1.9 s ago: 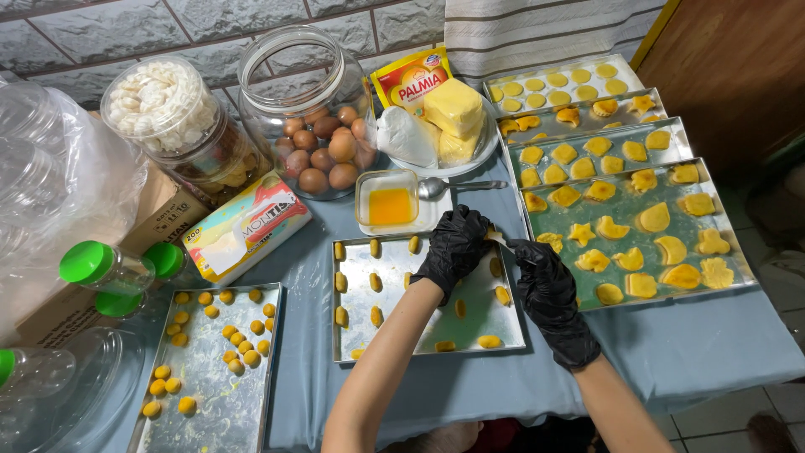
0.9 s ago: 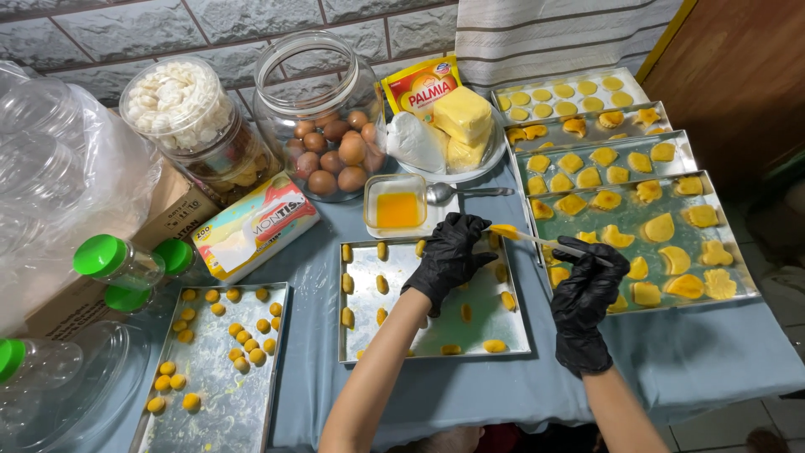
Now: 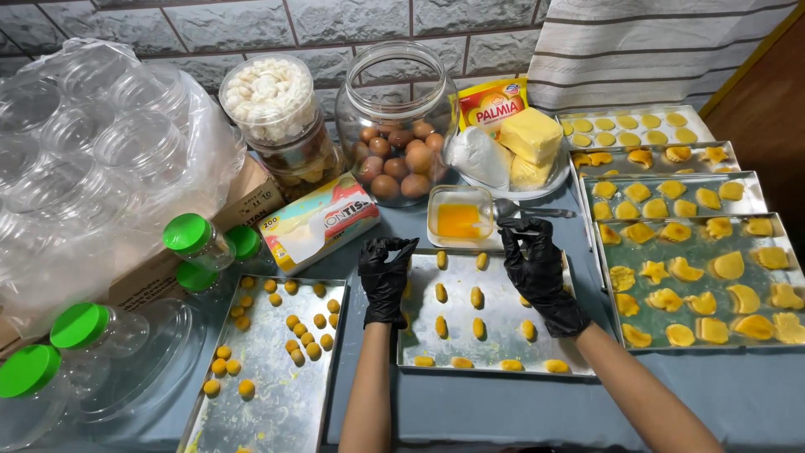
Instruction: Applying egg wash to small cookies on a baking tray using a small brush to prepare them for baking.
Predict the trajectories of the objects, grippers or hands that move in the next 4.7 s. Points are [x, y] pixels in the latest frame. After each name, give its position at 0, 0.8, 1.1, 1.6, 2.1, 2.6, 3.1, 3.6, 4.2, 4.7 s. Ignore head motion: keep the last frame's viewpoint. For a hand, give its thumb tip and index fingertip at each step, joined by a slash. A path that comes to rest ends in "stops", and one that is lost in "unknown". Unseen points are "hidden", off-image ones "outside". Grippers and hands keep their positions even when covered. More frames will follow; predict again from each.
small pastry brush: [496, 226] [585, 237] [584, 239] [589, 228] [581, 235] [531, 204] [521, 217] [592, 243] [590, 245] [584, 244]
left hand: [414, 243]/[403, 244] [404, 238]/[396, 243] stops
right hand: [505, 227]/[519, 221] [601, 209]/[615, 206] [606, 223]/[614, 206] [608, 221]/[612, 209] [593, 200]/[597, 211] [548, 193]/[563, 190] [528, 203]/[542, 200] [613, 227]/[632, 225] [599, 229]/[625, 218] [595, 227]/[605, 223]

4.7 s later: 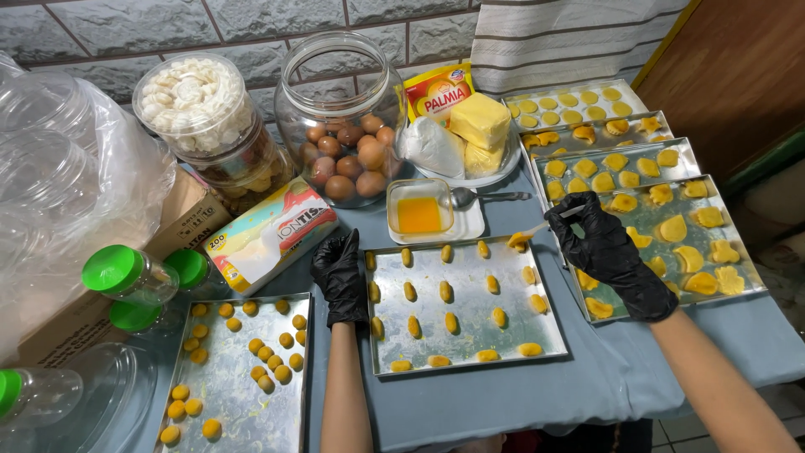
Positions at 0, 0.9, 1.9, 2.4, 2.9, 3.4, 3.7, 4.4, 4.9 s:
small pastry brush: [542, 226] [456, 203] [554, 243] [567, 267] [562, 258] [561, 258] stops
left hand: [359, 236]/[349, 243] [301, 241]/[301, 235] [308, 246]/[306, 237] stops
right hand: [551, 209]/[560, 203] [486, 195]/[501, 189] [610, 215]/[609, 216] [600, 253]/[611, 249] [584, 249]/[593, 239] [603, 245]/[587, 247] [603, 238]/[585, 237] [581, 253]/[590, 238] [580, 256]/[592, 236]

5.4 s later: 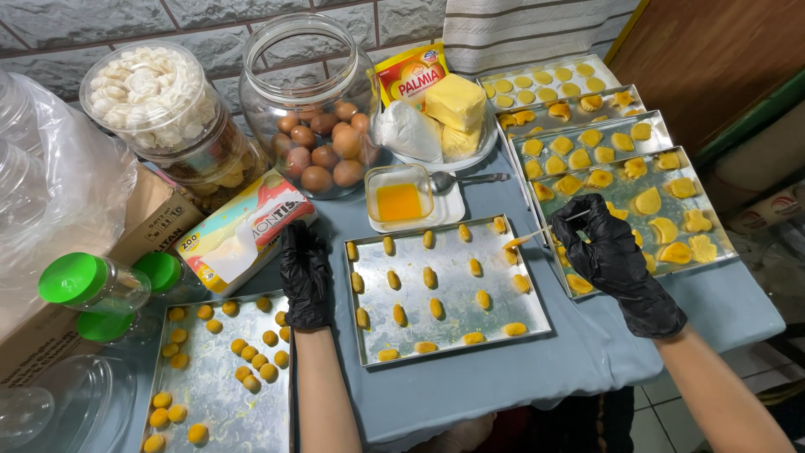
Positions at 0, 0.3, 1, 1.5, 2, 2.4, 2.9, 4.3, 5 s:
small pastry brush: [541, 232] [540, 238] [540, 235] [468, 195] [449, 203] [508, 217] [548, 244] [444, 195] [566, 266]
left hand: [286, 242]/[286, 231] [288, 244]/[288, 232] [287, 243]/[287, 231] [283, 244]/[282, 232] [282, 244]/[280, 233] [291, 244]/[284, 233] [308, 250]/[289, 229] [282, 243]/[281, 232] [308, 251]/[287, 229]
right hand: [563, 214]/[557, 213] [559, 226]/[561, 214] [556, 233]/[565, 213] [492, 190]/[507, 183] [448, 204]/[458, 194] [532, 202]/[544, 196] [571, 242]/[574, 230] [452, 186]/[461, 179] [599, 255]/[604, 250]

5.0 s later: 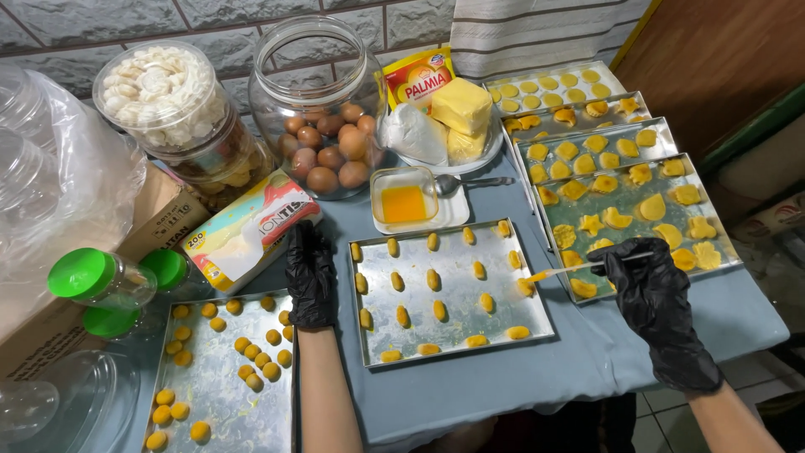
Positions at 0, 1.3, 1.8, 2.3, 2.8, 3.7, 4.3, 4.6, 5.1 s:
small pastry brush: [576, 268] [571, 272] [570, 273] [561, 272] [555, 271] [480, 212] [468, 208] stops
left hand: [317, 249]/[297, 226] [317, 248]/[300, 227] [317, 248]/[301, 226] [317, 248]/[299, 227] [317, 247]/[299, 227] [310, 243]/[290, 226] [295, 237]/[291, 228] [297, 238]/[291, 227] [305, 243]/[292, 227]
right hand: [610, 257]/[614, 253] [594, 270]/[594, 258] [594, 269]/[593, 258] [582, 277]/[574, 262] [573, 279]/[566, 262] [501, 215]/[520, 199] [478, 204]/[489, 198] [481, 196]/[491, 192] [485, 209]/[495, 203]

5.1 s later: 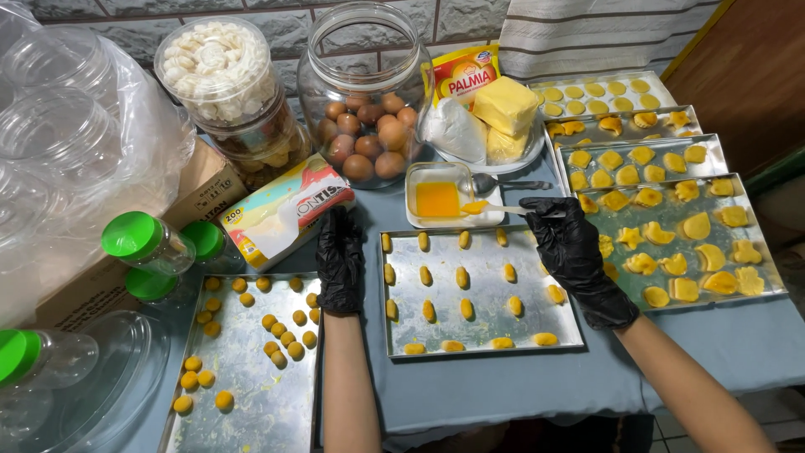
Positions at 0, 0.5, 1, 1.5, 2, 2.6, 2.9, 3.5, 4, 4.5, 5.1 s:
small pastry brush: [507, 209] [558, 258] [560, 264] [551, 246] [486, 197] [503, 214] [509, 230] [506, 233] [508, 238] [511, 230] [508, 231]
left hand: [337, 228]/[325, 212] [327, 228]/[323, 216] [324, 227]/[323, 217] [347, 234]/[331, 213] [321, 225]/[320, 215] stops
right hand: [525, 211]/[537, 206] [587, 255]/[595, 248] [584, 269]/[589, 257] [575, 243]/[583, 232] [499, 193]/[508, 187] [518, 216]/[533, 212] [542, 225]/[551, 224] [526, 226]/[537, 225] [530, 226]/[539, 225] [529, 217]/[544, 216] [534, 219]/[543, 223]

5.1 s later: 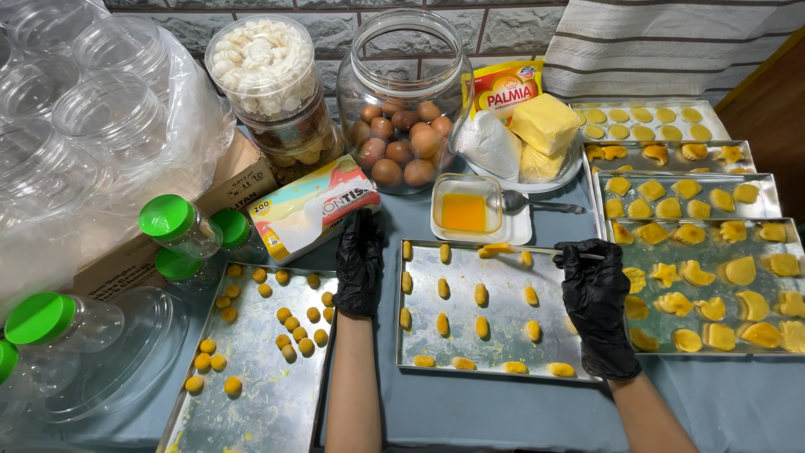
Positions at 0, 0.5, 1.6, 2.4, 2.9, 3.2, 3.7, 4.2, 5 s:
small pastry brush: [536, 250] [537, 250] [529, 250] [484, 242] [478, 238] [475, 239] [502, 209] [512, 219] [491, 226]
right hand: [564, 242]/[574, 247] [567, 247]/[577, 250] [554, 247]/[566, 247] [508, 234]/[517, 229] [502, 214]/[513, 216] [495, 211]/[506, 212] [524, 199]/[535, 197] [527, 210]/[540, 209] [518, 211]/[529, 211]

